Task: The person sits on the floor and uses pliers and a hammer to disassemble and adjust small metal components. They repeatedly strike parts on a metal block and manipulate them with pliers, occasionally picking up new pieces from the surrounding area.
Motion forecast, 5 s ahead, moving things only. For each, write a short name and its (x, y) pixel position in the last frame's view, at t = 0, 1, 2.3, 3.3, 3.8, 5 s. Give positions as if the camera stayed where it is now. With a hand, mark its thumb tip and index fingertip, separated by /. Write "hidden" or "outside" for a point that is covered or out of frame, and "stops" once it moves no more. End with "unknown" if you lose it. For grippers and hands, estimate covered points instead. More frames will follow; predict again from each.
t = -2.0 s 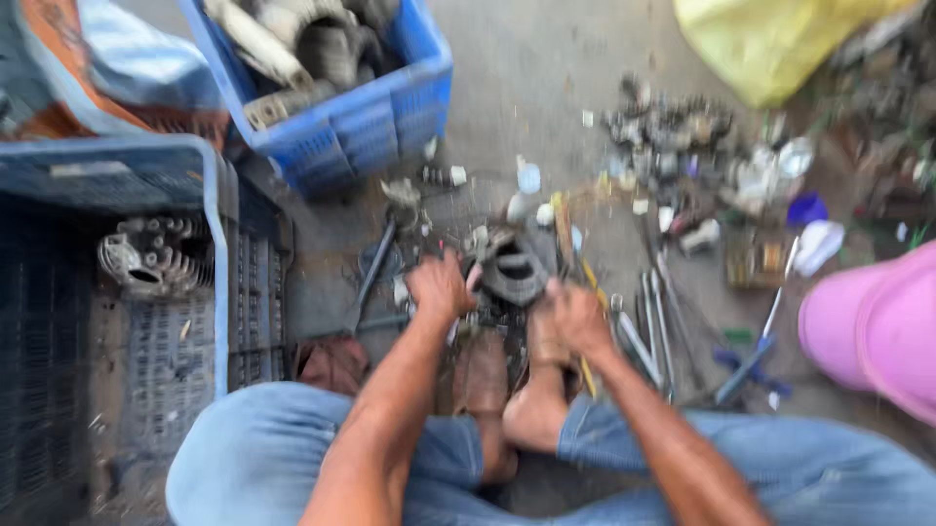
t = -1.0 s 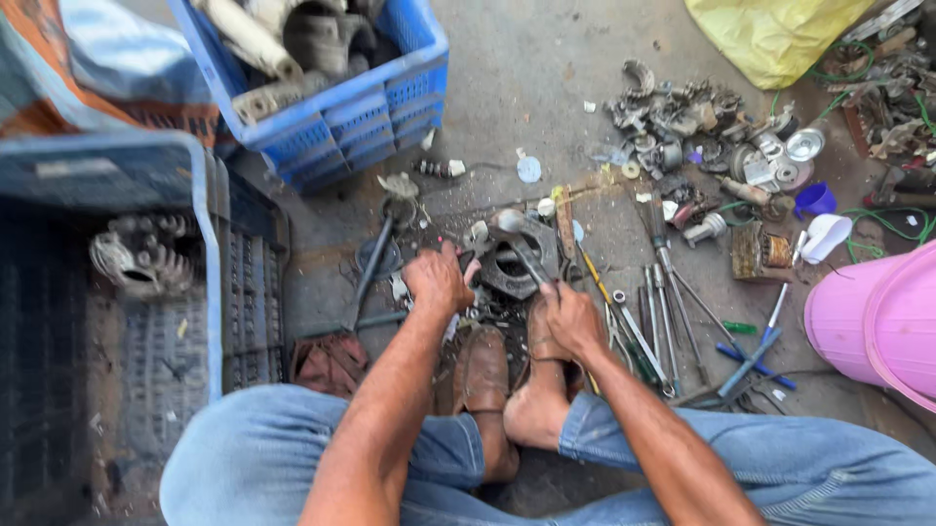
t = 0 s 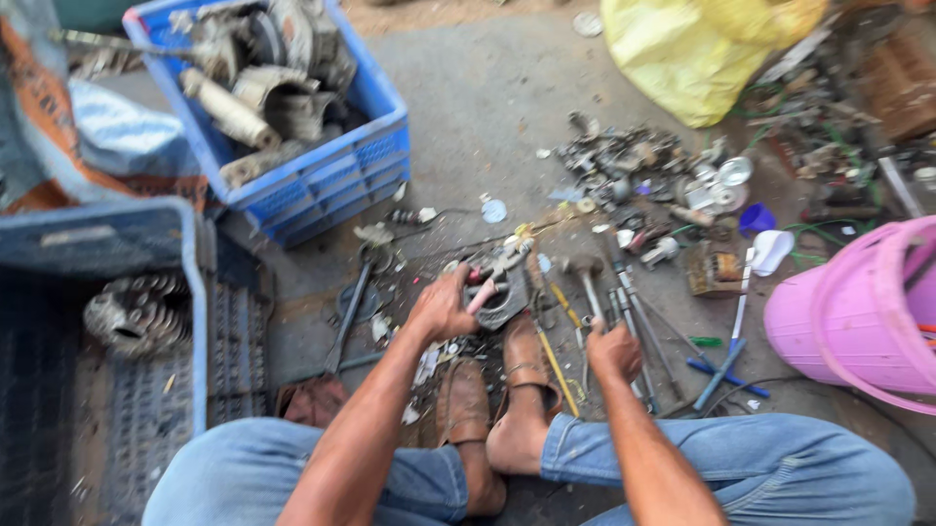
pliers with pink and red handles: (488, 282) (532, 332) (526, 328) (458, 286) stops
small white ceramic and brass fitting: (518, 244) (591, 296) (576, 302) (529, 329) (530, 331) (523, 342)
left hand: (478, 320)/(471, 274) (495, 395)/(506, 333) (505, 395)/(519, 353) (502, 323)/(493, 300) (506, 332)/(496, 295) (501, 325)/(485, 304)
right hand: (593, 307)/(615, 322) (609, 297)/(611, 280) (594, 306)/(583, 282) (566, 322)/(526, 309) (550, 331)/(528, 313) (553, 338)/(520, 324)

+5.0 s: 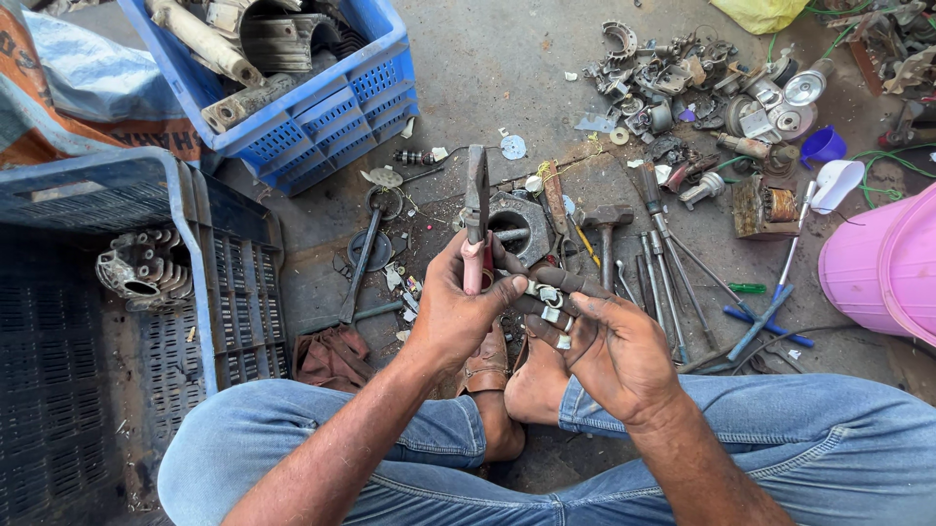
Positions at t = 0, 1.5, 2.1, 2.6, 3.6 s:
pliers with pink and red handles: (475, 234) (455, 225) (490, 258) (492, 263) (424, 228)
left hand: (524, 281)/(505, 258) (477, 270)/(459, 254) (523, 303)/(504, 274) (518, 298)/(508, 273) (484, 263)/(464, 252)
right hand: (583, 295)/(545, 279) (591, 274)/(557, 269) (566, 287)/(548, 278) (557, 294)/(544, 287) (570, 279)/(542, 281)

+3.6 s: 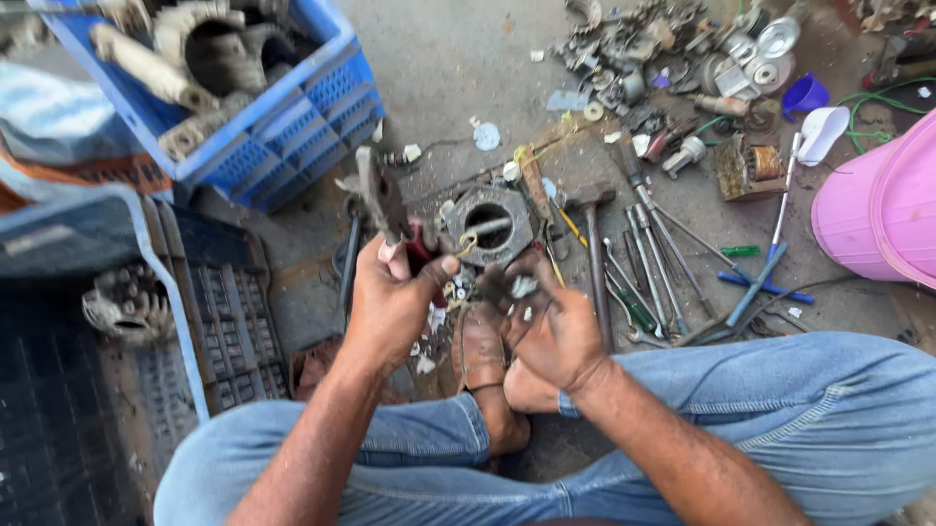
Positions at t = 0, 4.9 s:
right hand: (550, 264)/(522, 270) outside

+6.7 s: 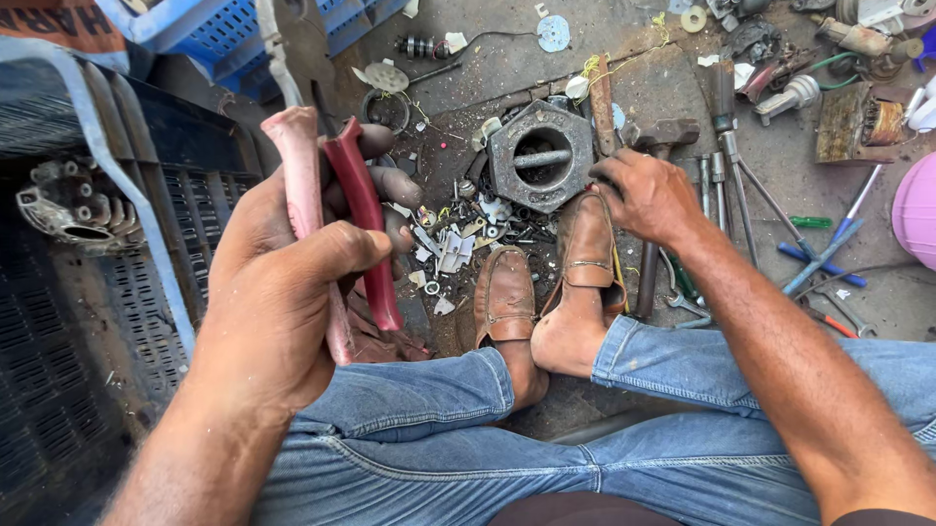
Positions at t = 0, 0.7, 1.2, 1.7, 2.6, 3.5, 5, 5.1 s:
pliers with pink and red handles: (319, 153) (313, 161) (301, 155) (325, 135) (463, 190) (505, 221) (511, 229) (511, 228)
small ribbed brass and ceramic component: hidden hidden hidden hidden (588, 151) (613, 142) (646, 157) (646, 160)
left hand: (367, 242)/(372, 139) (357, 252)/(369, 138) (352, 252)/(364, 125) (360, 242)/(375, 116) (451, 262)/(475, 235) (470, 306)/(502, 199) (457, 318)/(505, 191) (454, 314)/(503, 187)
right hand: (596, 191)/(598, 170) (556, 163)/(550, 144) (507, 170)/(498, 156) (463, 181)/(444, 168) (599, 169)/(613, 129) (615, 179)/(646, 146) (651, 178)/(675, 175) (651, 177)/(675, 177)

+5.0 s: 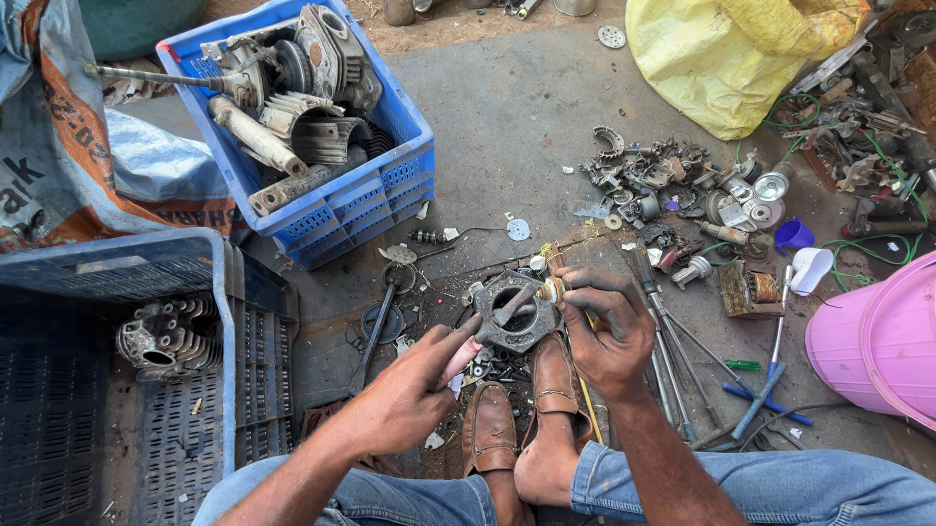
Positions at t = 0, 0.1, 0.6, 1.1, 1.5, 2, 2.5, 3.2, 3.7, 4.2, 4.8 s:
pliers with pink and red handles: (480, 336) (480, 335) (479, 343) (474, 349) (477, 352) (485, 363) (483, 356) (484, 357) (479, 354) (476, 352) (487, 353)
small ribbed brass and ceramic component: (551, 289) (551, 291) (549, 298) (550, 303) (555, 311) (559, 320) (560, 312) (545, 303) (535, 302) (536, 292) (555, 315)
bare steel pliers: hidden hidden hidden hidden hidden hidden hidden (641, 374) (643, 377) (640, 368) (649, 319)
left hand: (444, 397)/(476, 313) (442, 393)/(474, 310) (440, 393)/(475, 323) (462, 372)/(457, 351) (469, 366)/(449, 353) (470, 399)/(465, 374) (470, 379)/(462, 361) (481, 413)/(479, 369) (487, 415)/(470, 383) (477, 392)/(469, 362) (467, 391)/(467, 354)
right hand: (558, 302)/(567, 298) (558, 301)/(567, 298) (557, 307)/(563, 307) (562, 319)/(552, 283) (551, 335)/(549, 292) (568, 340)/(560, 302) (577, 307)/(575, 298) (632, 272)/(629, 266) (637, 414)/(642, 395) (625, 401)/(625, 386) (658, 357)/(631, 333)

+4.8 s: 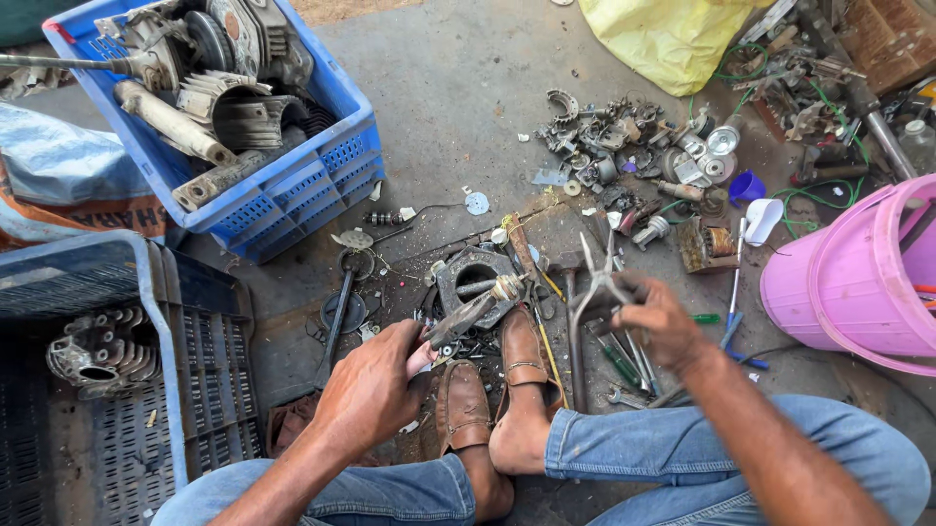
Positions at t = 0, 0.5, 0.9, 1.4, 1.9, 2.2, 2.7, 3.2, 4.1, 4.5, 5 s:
pliers with pink and red handles: (442, 333) (438, 340) (431, 341) (443, 344) (438, 351) (445, 363) (457, 378) (460, 360) (463, 371) (460, 380) (464, 397)
small ribbed brass and ceramic component: (507, 288) (507, 304) (509, 309) (519, 317) (516, 324) (516, 328) (525, 331) (531, 313) (519, 317) (517, 329) (520, 346)
bare steel pliers: (601, 283) (546, 330) (544, 329) (547, 334) (548, 337) (547, 338) (562, 338) (560, 323) (550, 327) (547, 336) (551, 350)
left hand: (424, 374)/(421, 337) (432, 358)/(413, 344) (431, 358)/(404, 340) (444, 361)/(413, 342) (434, 367)/(410, 352) (427, 381)/(417, 367) (443, 409)/(444, 390) (451, 381)/(450, 379) (458, 396)/(459, 368) (469, 430)/(451, 396) (463, 431)/(459, 412)
right hand: (615, 320)/(588, 298) (550, 359)/(545, 350) (542, 354)/(556, 345) (522, 359)/(525, 349) (520, 359)/(535, 333) (524, 365)/(542, 334) (546, 363)/(557, 343) (536, 353)/(544, 332) (533, 351)/(551, 323) (534, 361)/(548, 323) (540, 374)/(546, 335)

